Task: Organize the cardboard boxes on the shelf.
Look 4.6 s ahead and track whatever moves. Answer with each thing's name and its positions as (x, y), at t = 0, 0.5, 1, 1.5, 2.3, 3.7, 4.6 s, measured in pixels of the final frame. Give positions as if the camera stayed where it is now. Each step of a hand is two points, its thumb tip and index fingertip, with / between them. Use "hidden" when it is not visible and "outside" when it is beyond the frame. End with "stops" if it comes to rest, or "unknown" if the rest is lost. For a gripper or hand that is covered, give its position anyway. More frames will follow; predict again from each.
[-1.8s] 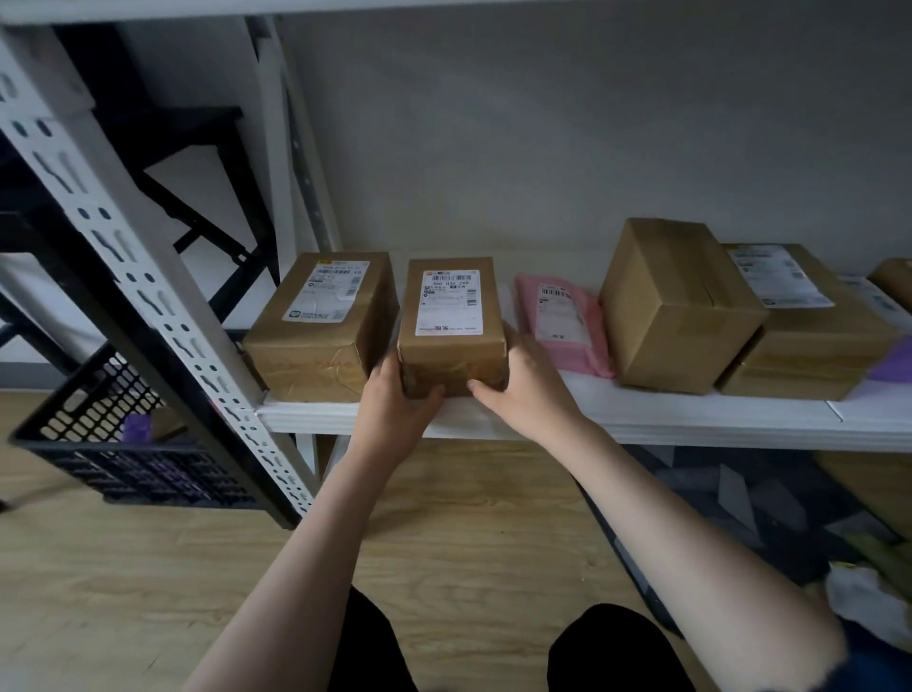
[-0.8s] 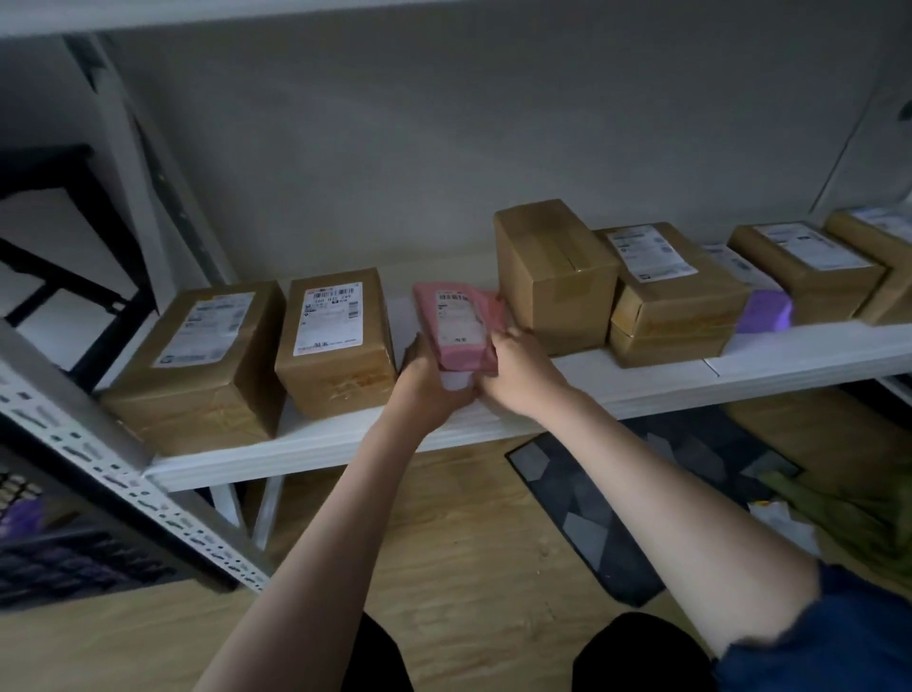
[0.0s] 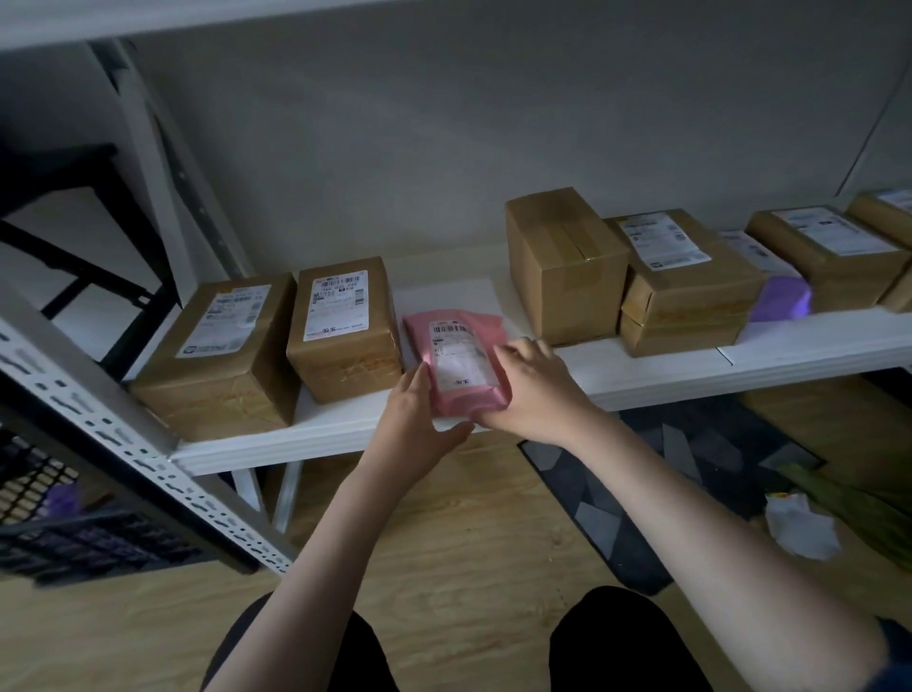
pink mailer package: (459, 361) (473, 333) (481, 317) (484, 343) (450, 329) stops
cardboard box with handwritten sticker: (564, 265) (564, 265) (564, 265) (564, 265) (564, 265) (587, 273) (569, 306)
left hand: (474, 428)/(445, 375) (474, 413)/(448, 348) (486, 410)/(458, 348) (493, 413)/(466, 355) (505, 358)/(499, 325) (600, 364)/(574, 336) (540, 390)/(516, 340)
right hand: (468, 414)/(491, 352) (475, 405)/(505, 349) (496, 400)/(525, 337) (500, 414)/(518, 361) (531, 325)/(548, 291) (610, 362)/(643, 301) (609, 371)/(617, 328)

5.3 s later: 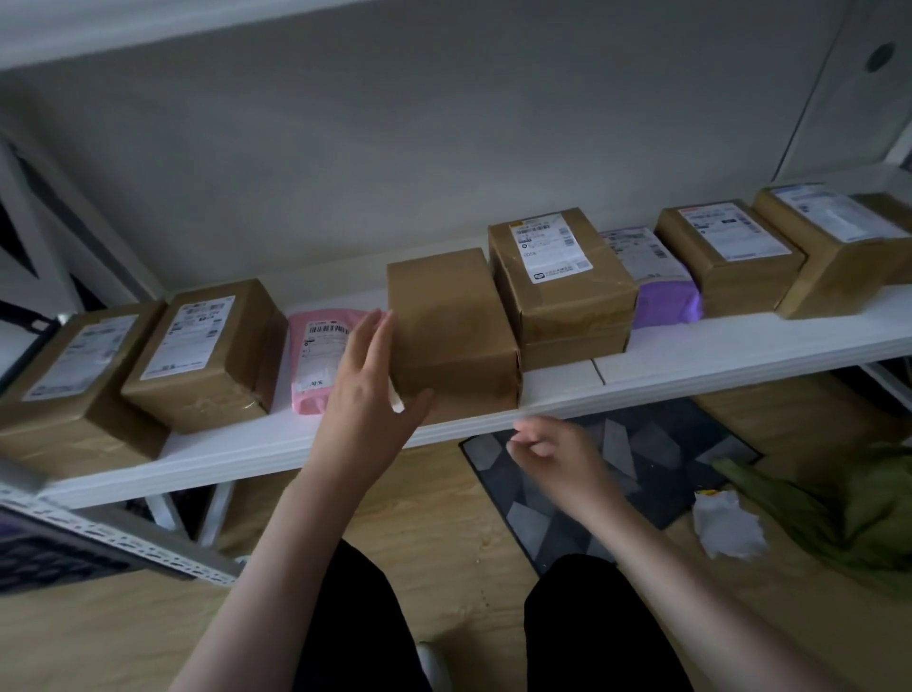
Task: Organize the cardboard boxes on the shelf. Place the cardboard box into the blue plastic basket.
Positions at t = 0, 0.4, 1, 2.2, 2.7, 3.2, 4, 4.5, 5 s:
cardboard box with handwritten sticker: (452, 334) (431, 328) (427, 332) (356, 329) outside hidden hidden hidden hidden
left hand: (431, 393)/(392, 316) (408, 398)/(372, 334) (422, 416)/(394, 366) (379, 474)/(270, 392) outside unknown
right hand: (514, 446)/(513, 447) (498, 415)/(505, 401) (462, 392)/(476, 334) (409, 455)/(422, 350) (49, 627)/(13, 489) unknown

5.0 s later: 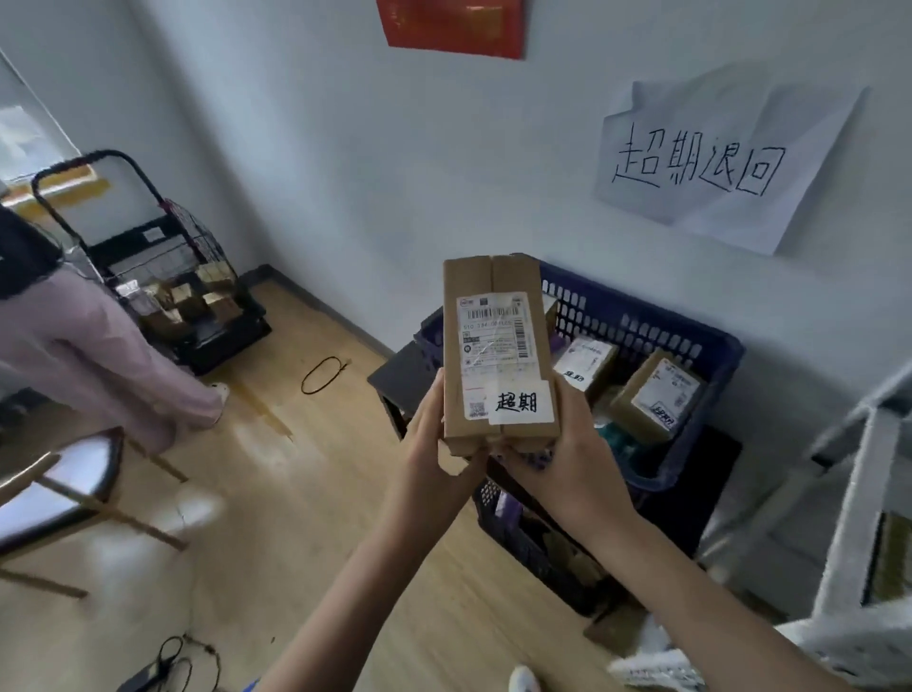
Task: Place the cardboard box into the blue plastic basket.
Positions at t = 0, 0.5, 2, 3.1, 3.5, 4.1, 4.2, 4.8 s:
cardboard box with handwritten sticker: (497, 352) (534, 313) (540, 319) (542, 334) stops
left hand: (486, 448)/(442, 365) (505, 355)/(507, 297) (503, 348)/(515, 315) (501, 357)/(510, 319) (498, 359)/(510, 324) (473, 328)/(488, 300) (477, 334)/(494, 305) (539, 461)/(565, 416)
right hand: (494, 450)/(536, 368) (513, 359)/(556, 314) (519, 355)/(562, 324) (522, 371)/(552, 349) (521, 382)/(559, 346) (517, 346)/(548, 320) (517, 348)/(546, 327) (586, 496)/(628, 470)

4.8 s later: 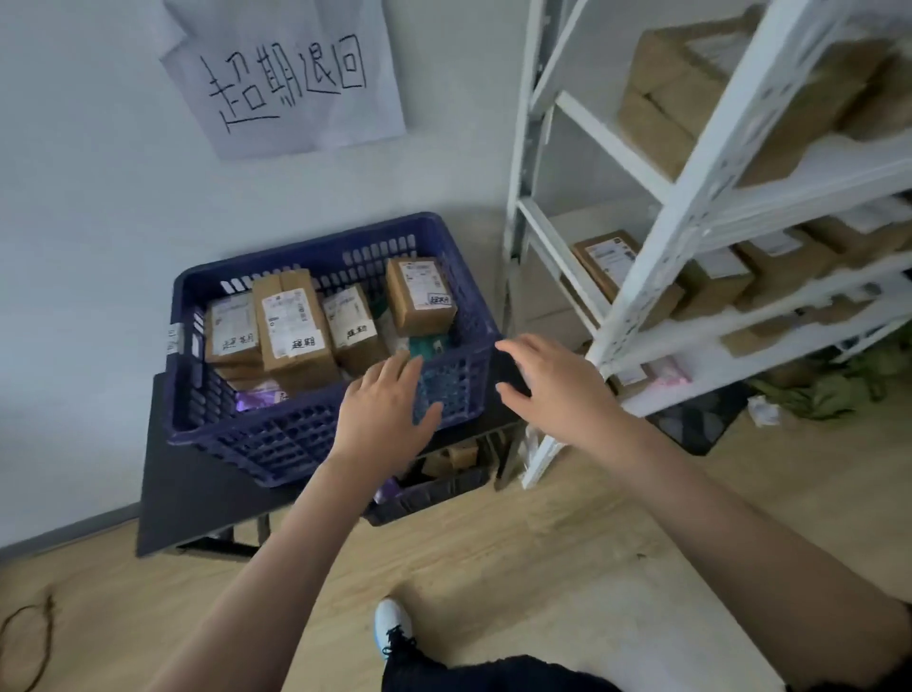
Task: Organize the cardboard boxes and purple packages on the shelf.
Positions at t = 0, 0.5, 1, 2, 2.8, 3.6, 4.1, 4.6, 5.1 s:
large cardboard box with yellow-marked label: hidden (751, 329) (751, 329) (751, 329) (759, 322) (815, 324) (808, 338) (790, 344) (764, 350)
left hand: (441, 398)/(418, 351) (788, 451)/(763, 400) outside/(899, 337) (901, 345)/(866, 329) (773, 352)/(745, 329) (808, 361)/(793, 339) (801, 369)/(785, 344) (777, 370)/(763, 344) (746, 377)/(724, 354)
right hand: (498, 379)/(497, 336) (880, 427)/(865, 392) outside outside (774, 346)/(772, 313) (807, 355)/(824, 326) (796, 367)/(801, 335) (775, 367)/(775, 334) (754, 372)/(751, 338)

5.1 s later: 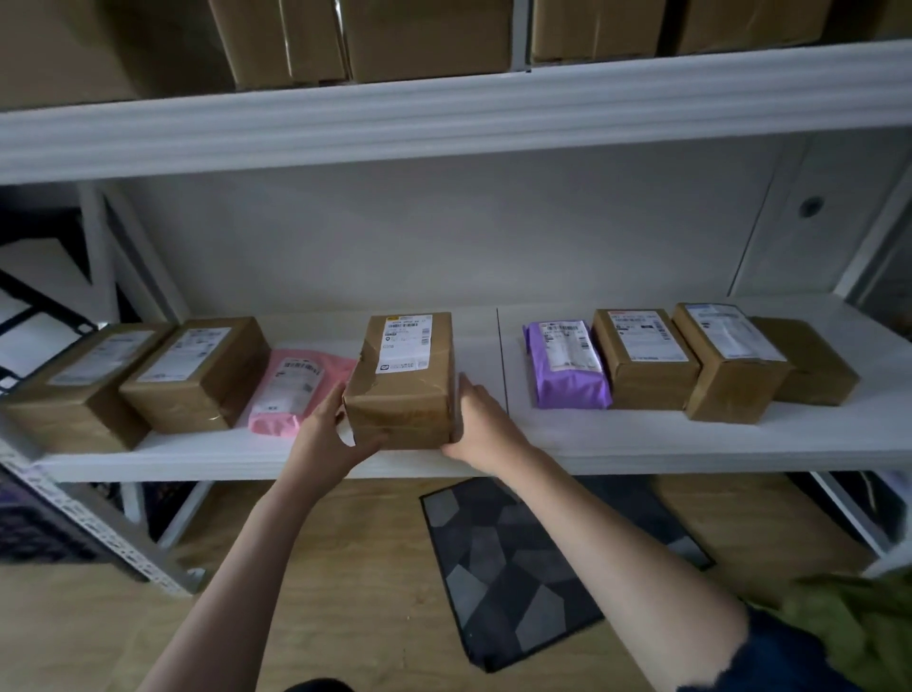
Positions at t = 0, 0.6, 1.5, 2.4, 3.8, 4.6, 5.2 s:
purple mailer package: (566, 364) (566, 364) (561, 372) (558, 401) (496, 383) stops
left hand: (388, 441)/(355, 379) (533, 427)/(505, 375) (570, 421)/(564, 402) (559, 478)/(536, 416) (525, 450)/(490, 389) (618, 415)/(588, 380) (649, 397)/(616, 348)
right hand: (438, 448)/(455, 378) (588, 424)/(598, 375) (572, 409)/(576, 407) (578, 475)/(594, 422) (543, 445)/(550, 405) (664, 415)/(693, 372) (681, 404)/(703, 368)

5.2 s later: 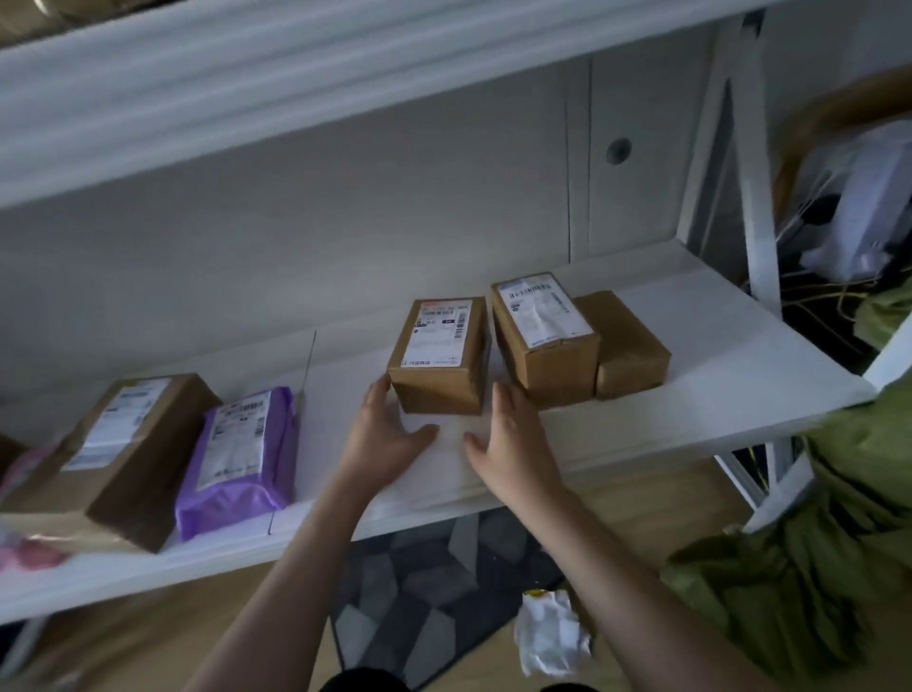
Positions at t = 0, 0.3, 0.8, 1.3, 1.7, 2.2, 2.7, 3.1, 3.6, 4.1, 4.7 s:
small cardboard box with red-marked label: (440, 354) (437, 349) (425, 382) (402, 365) (421, 386) (364, 412) (314, 419) stops
narrow cardboard box with wrinkled label: (543, 337) (543, 337) (543, 337) (543, 337) (543, 337) (543, 337) (543, 337) (543, 337) (543, 337) (534, 314) (531, 303)
left hand: (436, 427)/(400, 374) (447, 402)/(380, 345) (424, 440)/(403, 392) (405, 455)/(358, 396) (423, 457)/(400, 406) (370, 472)/(340, 431) (308, 451)/(258, 409) (481, 409)/(450, 362) (525, 377)/(470, 325) (554, 384)/(509, 326) (555, 371)/(510, 311)
right hand: (464, 433)/(489, 382) (453, 410)/(473, 355) (450, 436)/(457, 389) (439, 450)/(454, 382) (458, 440)/(465, 405) (397, 464)/(408, 423) (387, 456)/(397, 394) (607, 373)/(622, 335) (556, 373)/(593, 298) (561, 371)/(573, 306) (554, 370)/(560, 308)

